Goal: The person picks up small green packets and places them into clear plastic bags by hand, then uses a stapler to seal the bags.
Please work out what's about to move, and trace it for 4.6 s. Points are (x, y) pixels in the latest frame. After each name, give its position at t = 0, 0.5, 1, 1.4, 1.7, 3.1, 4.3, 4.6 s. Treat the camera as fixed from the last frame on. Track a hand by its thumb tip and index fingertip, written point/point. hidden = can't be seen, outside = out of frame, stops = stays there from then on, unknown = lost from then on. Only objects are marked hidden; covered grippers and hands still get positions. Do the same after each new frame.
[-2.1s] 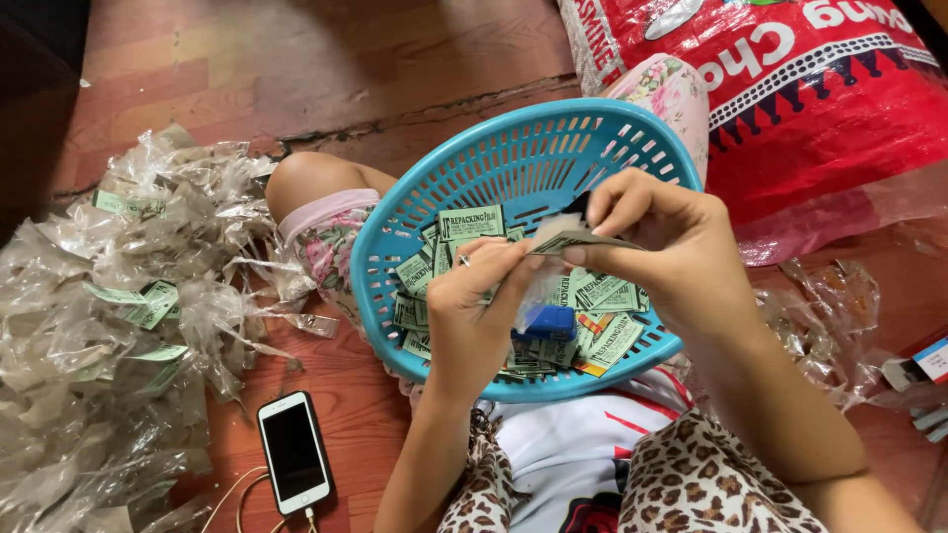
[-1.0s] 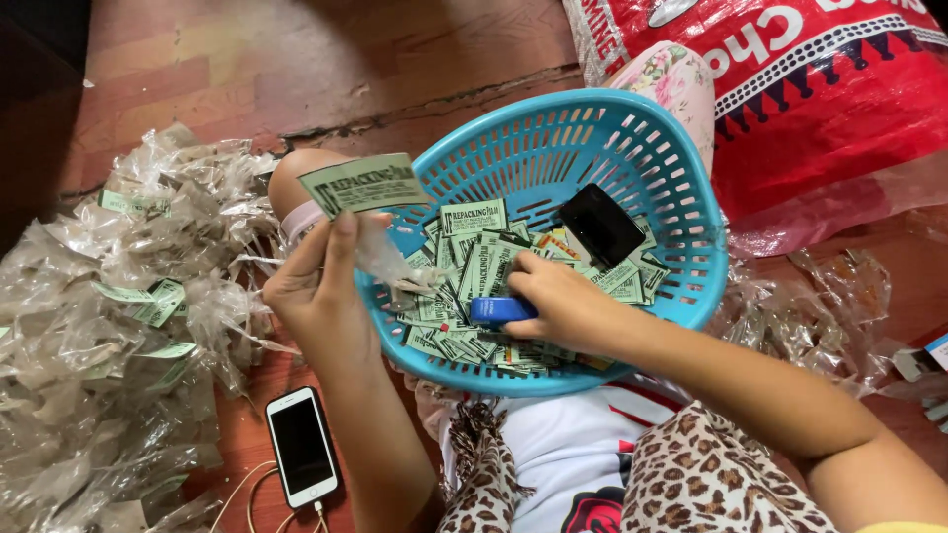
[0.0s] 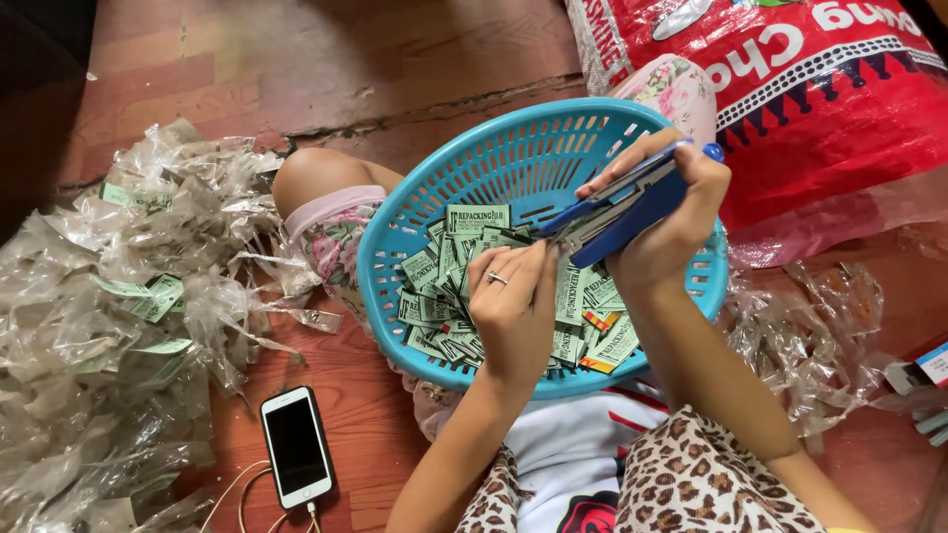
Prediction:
blue stapler: (622, 203) (616, 204) (556, 266) (542, 303) stops
green label card with clear sachets attached: (563, 244) (560, 256) (441, 239) (411, 255) (472, 258) (535, 261) (467, 255) (467, 255)
black phone: (607, 220) (607, 220) (607, 220) (607, 220) (593, 231) (602, 261) (607, 246) (607, 246)
left hand: (553, 250)/(552, 247) (558, 260)/(556, 245) (411, 240)/(427, 234) (377, 241)/(395, 239) (434, 247)/(447, 240) (500, 255)/(508, 242) (450, 251)/(465, 253) (468, 256)/(485, 262)
right hand: (690, 148)/(623, 170) (683, 130)/(615, 183) (507, 247)/(535, 229) (537, 248)/(552, 239) (594, 240)/(601, 213) (601, 291)/(606, 234) (797, 309)/(834, 317) (836, 305)/(847, 311)

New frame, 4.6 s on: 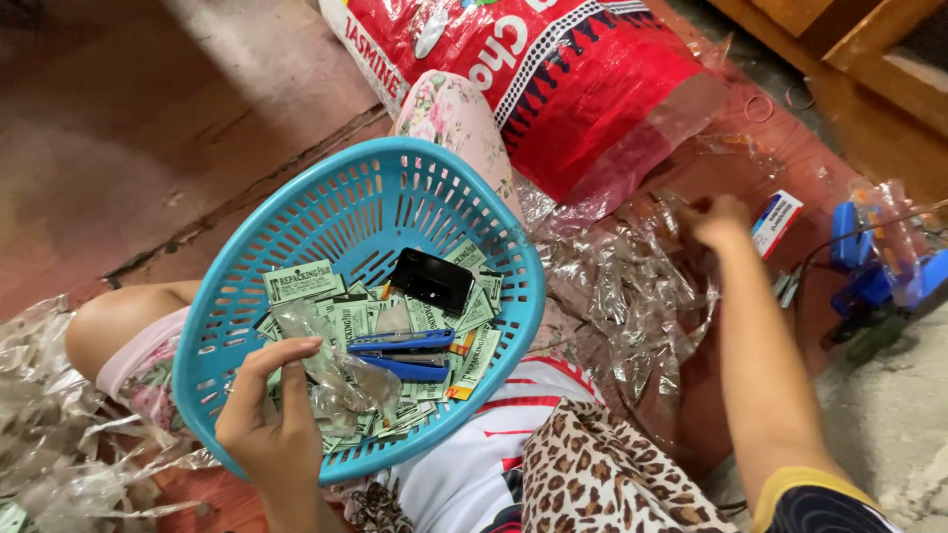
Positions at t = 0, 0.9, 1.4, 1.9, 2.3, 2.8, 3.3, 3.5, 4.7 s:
bunch of clear plastic sachets: hidden hidden hidden (687, 292) (708, 234) (510, 285) (367, 281) (414, 286) (415, 320)
left hand: (291, 353)/(311, 351) (324, 347)/(342, 339) (331, 354)/(350, 346) (334, 358)/(355, 348) (342, 360)/(364, 350) (564, 323)/(532, 265) (421, 286)/(455, 308) (452, 289)/(452, 305) (397, 280)/(442, 274)
right hand: (677, 225)/(688, 225) (728, 175)/(780, 173) (723, 257)/(726, 257) (676, 261)/(677, 268) (690, 211)/(678, 208) (473, 280)/(448, 291) (717, 100)/(696, 105) (624, 252)/(662, 245) (480, 333)/(477, 347)

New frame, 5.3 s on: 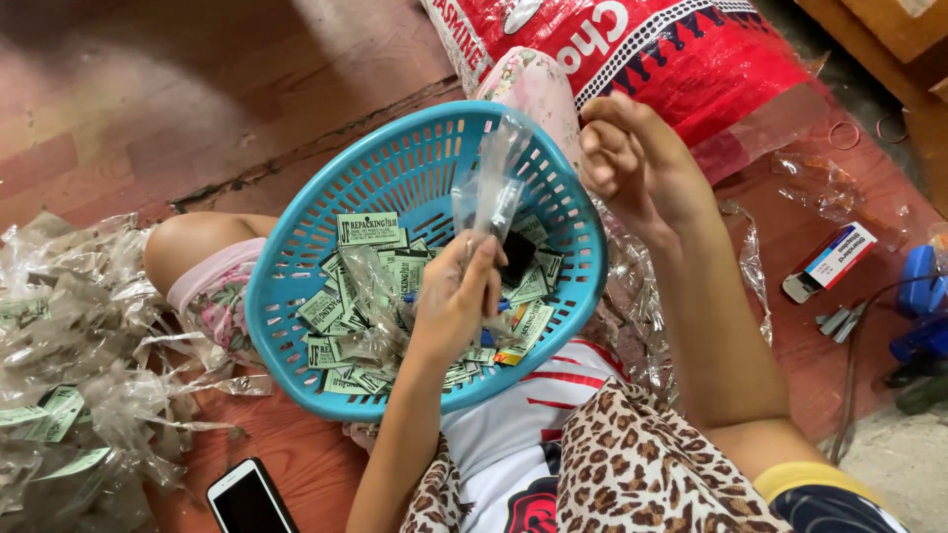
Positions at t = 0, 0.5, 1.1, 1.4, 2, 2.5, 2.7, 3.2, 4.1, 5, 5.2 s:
blue stapler: (458, 308) (458, 308) (458, 308) (458, 308) (458, 308) (458, 308) (458, 308) (458, 308) (458, 308) (458, 308) (438, 305)
green label card with clear sachets attached: (373, 289) (373, 289) (373, 289) (373, 289) (373, 289) (373, 289) (373, 289) (373, 289) (365, 275) (356, 256) (304, 282)
bunch of clear plastic sachets: (486, 222) (494, 240) (463, 274) (494, 282) (500, 288) (501, 296) (501, 297) (347, 322) (374, 310) (365, 293) (338, 325)
left hand: (493, 244)/(511, 265) (489, 241)/(519, 229) (448, 227)/(457, 214) (487, 250)/(490, 277) (459, 244)/(491, 289) (463, 248)/(521, 267) (472, 260)/(501, 270) (269, 280)/(272, 265) (377, 255)/(364, 245) (347, 246)/(324, 310) (292, 260)/(314, 322)
right hand: (605, 118)/(578, 118) (504, 204)/(506, 181) (551, 342)/(566, 314) (485, 245)/(495, 227) (482, 272)/(488, 249) (484, 276)/(495, 252) (474, 267)/(482, 241) (357, 220)/(359, 188) (358, 252)/(366, 228) (364, 236)/(378, 173) (449, 332)/(440, 272)

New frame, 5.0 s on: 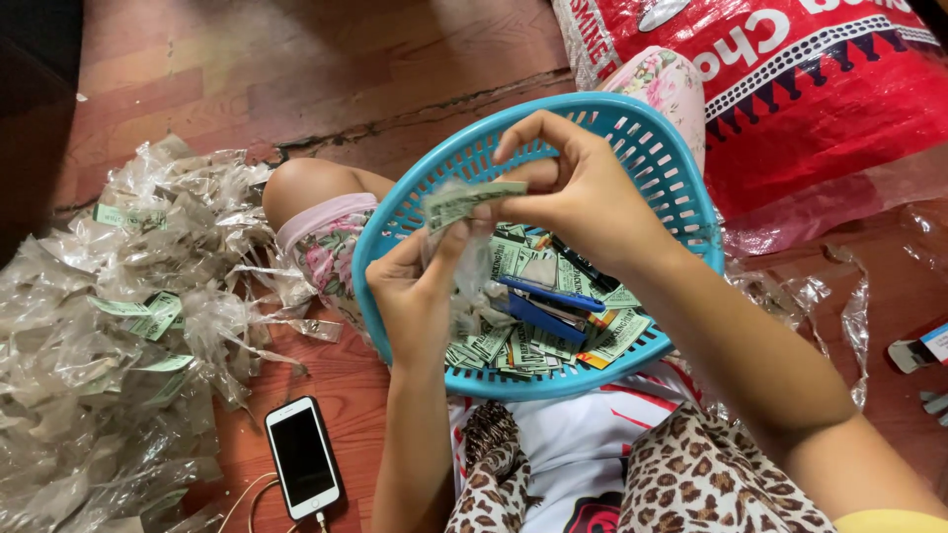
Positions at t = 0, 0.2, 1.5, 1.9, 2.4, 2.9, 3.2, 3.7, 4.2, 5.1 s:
blue stapler: (548, 308) (522, 299) (582, 193) (540, 274) (553, 298) stops
green label card with clear sachets attached: (468, 237) (414, 252) (511, 269) (429, 253) (404, 238) stops
bunch of clear plastic sachets: (468, 274) (437, 299) (485, 298) (443, 295) (425, 271) stops
bunch of clear plastic sachets: hidden hidden hidden hidden hidden hidden hidden hidden (844, 356) (811, 323)
left hand: (459, 225)/(425, 282) (407, 229)/(414, 292) (531, 264)/(530, 258) (409, 256)/(405, 265) (332, 250)/(285, 227) (353, 258)/(325, 242) (361, 258)/(345, 239) (378, 261)/(366, 242) (398, 262)/(394, 241) (421, 266)/(429, 254)
right hand: (483, 219)/(509, 159) (522, 328)/(525, 266) (606, 128)/(566, 170) (497, 273)/(530, 259) (862, 312)/(887, 321) (878, 315)/(891, 317) (871, 285)/(855, 303) (835, 290)/(856, 270) (875, 314)/(874, 324) (807, 309)/(843, 320)

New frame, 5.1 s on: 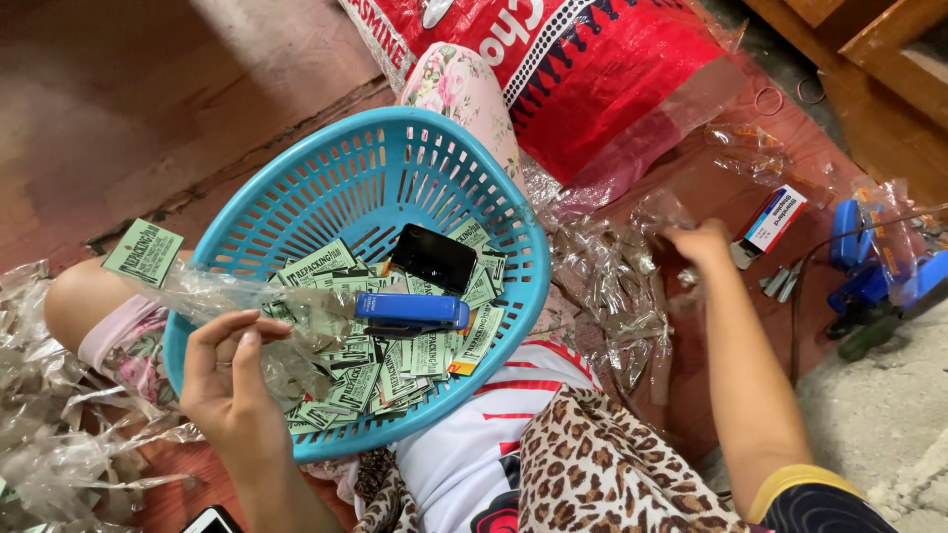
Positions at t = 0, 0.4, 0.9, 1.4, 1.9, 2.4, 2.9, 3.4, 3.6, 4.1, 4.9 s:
bunch of clear plastic sachets: (670, 244) (713, 207) (707, 213) (606, 225) (540, 258) (394, 249) (373, 249) (418, 245) (422, 249) (436, 250) (426, 272)
left hand: (250, 333)/(255, 317) (254, 332)/(259, 318) (493, 308)/(504, 274) (448, 231)/(491, 264) (541, 291)/(525, 335) (425, 250)/(426, 226) (386, 226)/(406, 206) (429, 243)/(445, 220) (436, 246)/(459, 230) (419, 238)/(470, 228) (404, 241)/(437, 223)
right hand: (662, 234)/(693, 233) (714, 174)/(712, 177) (705, 151)/(702, 175) (586, 198)/(564, 240) (570, 171)/(512, 194) (651, 211)/(664, 212) (623, 203)/(624, 215) (446, 291)/(471, 285) (461, 215)/(471, 182) (430, 167)/(434, 142) (413, 232)/(421, 205)

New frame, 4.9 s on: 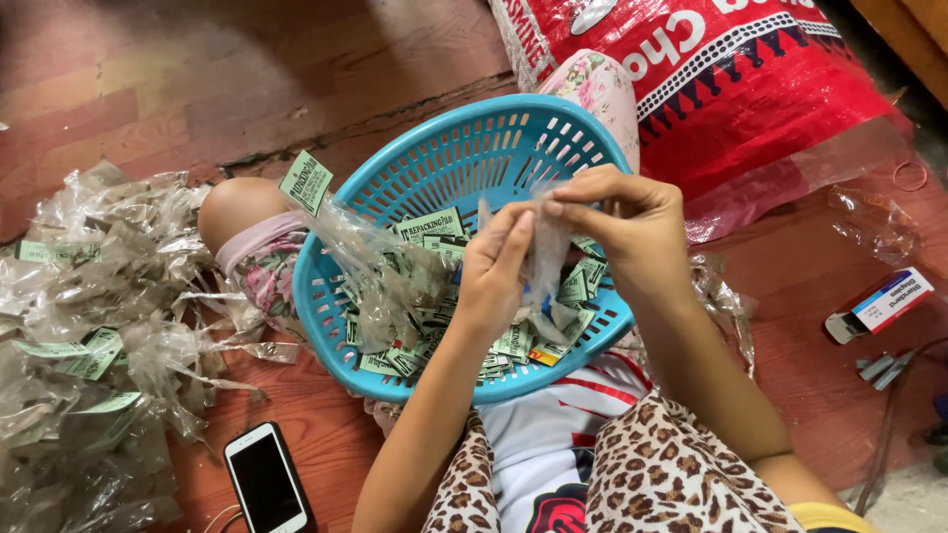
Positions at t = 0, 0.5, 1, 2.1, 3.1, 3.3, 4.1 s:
blue stapler: (507, 293) (507, 293) (507, 293) (507, 293) (512, 296) (510, 279) (533, 210)
green label card with clear sachets attached: (351, 246) (351, 246) (351, 246) (376, 253) (362, 273) (367, 296) (474, 284)
bunch of clear plastic sachets: (378, 275) (378, 275) (378, 275) (400, 309) (405, 303) (402, 315) (494, 312)
bunch of clear plastic sachets: (542, 255) (537, 283) (502, 255) (411, 329) (405, 310) (403, 320) (494, 319)
left hand: (530, 221)/(565, 211) (485, 228)/(579, 255) (483, 226)/(516, 224) (291, 285)/(354, 210) (368, 249)/(369, 243) (375, 275)/(373, 278) (485, 272)/(457, 328)
right hand: (539, 215)/(555, 192) (526, 247)/(535, 227) (468, 202)/(478, 180) (368, 204)/(416, 190) (476, 284)/(491, 247) (499, 291)/(513, 265) (564, 155)/(503, 205)

